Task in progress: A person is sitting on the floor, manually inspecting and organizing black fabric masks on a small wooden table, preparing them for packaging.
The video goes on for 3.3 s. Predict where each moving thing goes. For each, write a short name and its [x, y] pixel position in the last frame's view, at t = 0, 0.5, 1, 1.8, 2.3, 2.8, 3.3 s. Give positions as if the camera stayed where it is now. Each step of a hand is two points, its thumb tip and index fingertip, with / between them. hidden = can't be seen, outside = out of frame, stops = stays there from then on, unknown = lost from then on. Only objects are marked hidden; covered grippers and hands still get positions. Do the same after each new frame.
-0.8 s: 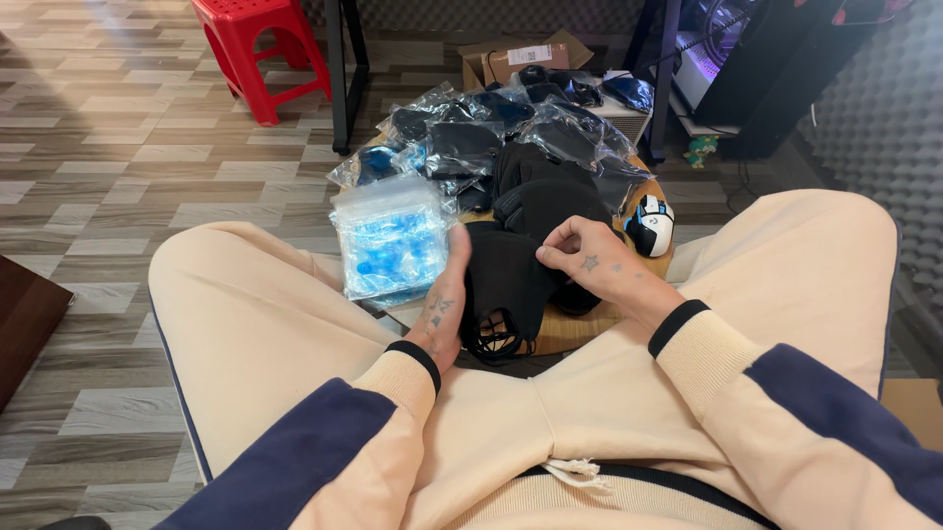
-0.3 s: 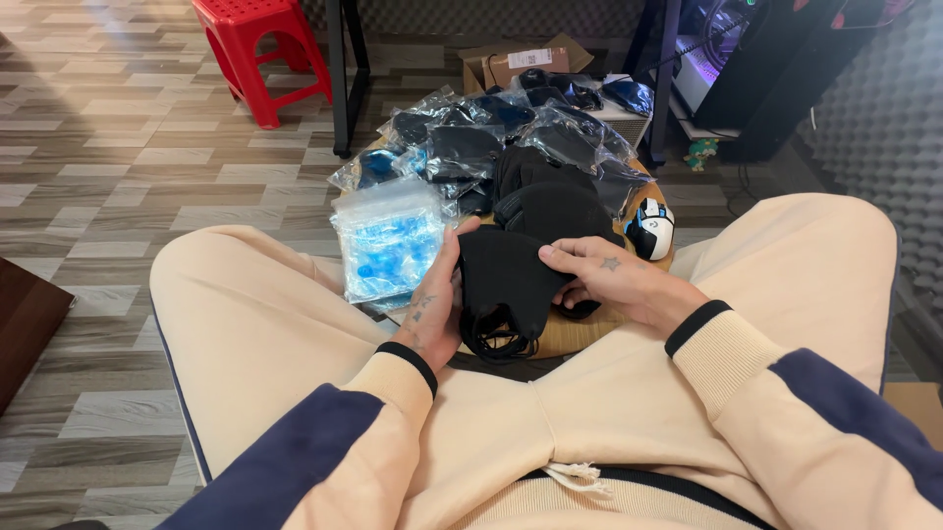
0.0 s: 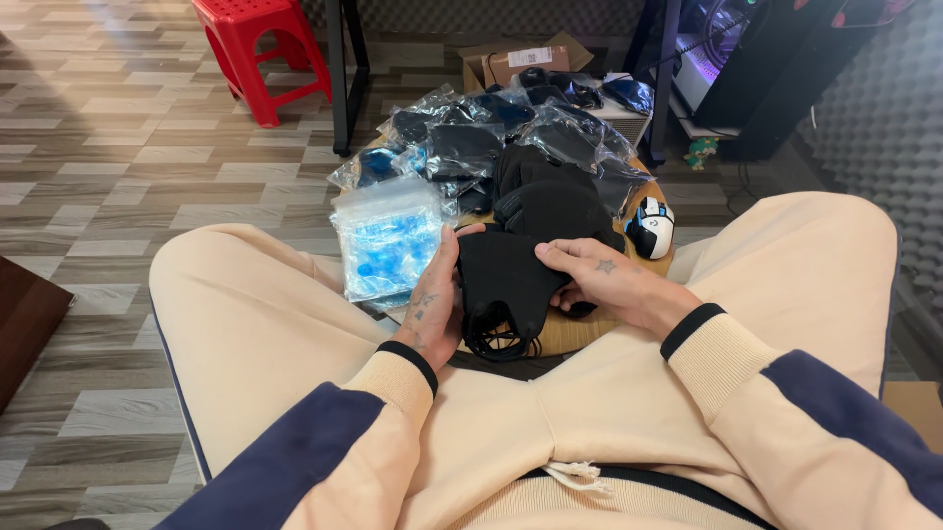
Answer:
stack of black fabric masks: [504, 287] [504, 281] [496, 276] [496, 276] [484, 276] [490, 296] [498, 295]
single black fabric mask: [557, 212] [557, 212] [558, 214] [565, 213] [575, 248] [504, 272] [509, 273]
left hand: [445, 224]/[481, 223] [499, 245]/[472, 257] [485, 256]/[462, 257] [481, 253]/[459, 260] [467, 249]/[447, 255] [486, 260]/[478, 257] [471, 206]/[462, 248]
right hand: [543, 246]/[538, 273] [546, 237]/[543, 253] [575, 234]/[578, 219] [610, 199]/[608, 190] [604, 217]/[595, 215] [544, 252]/[548, 246] [543, 252]/[549, 243]

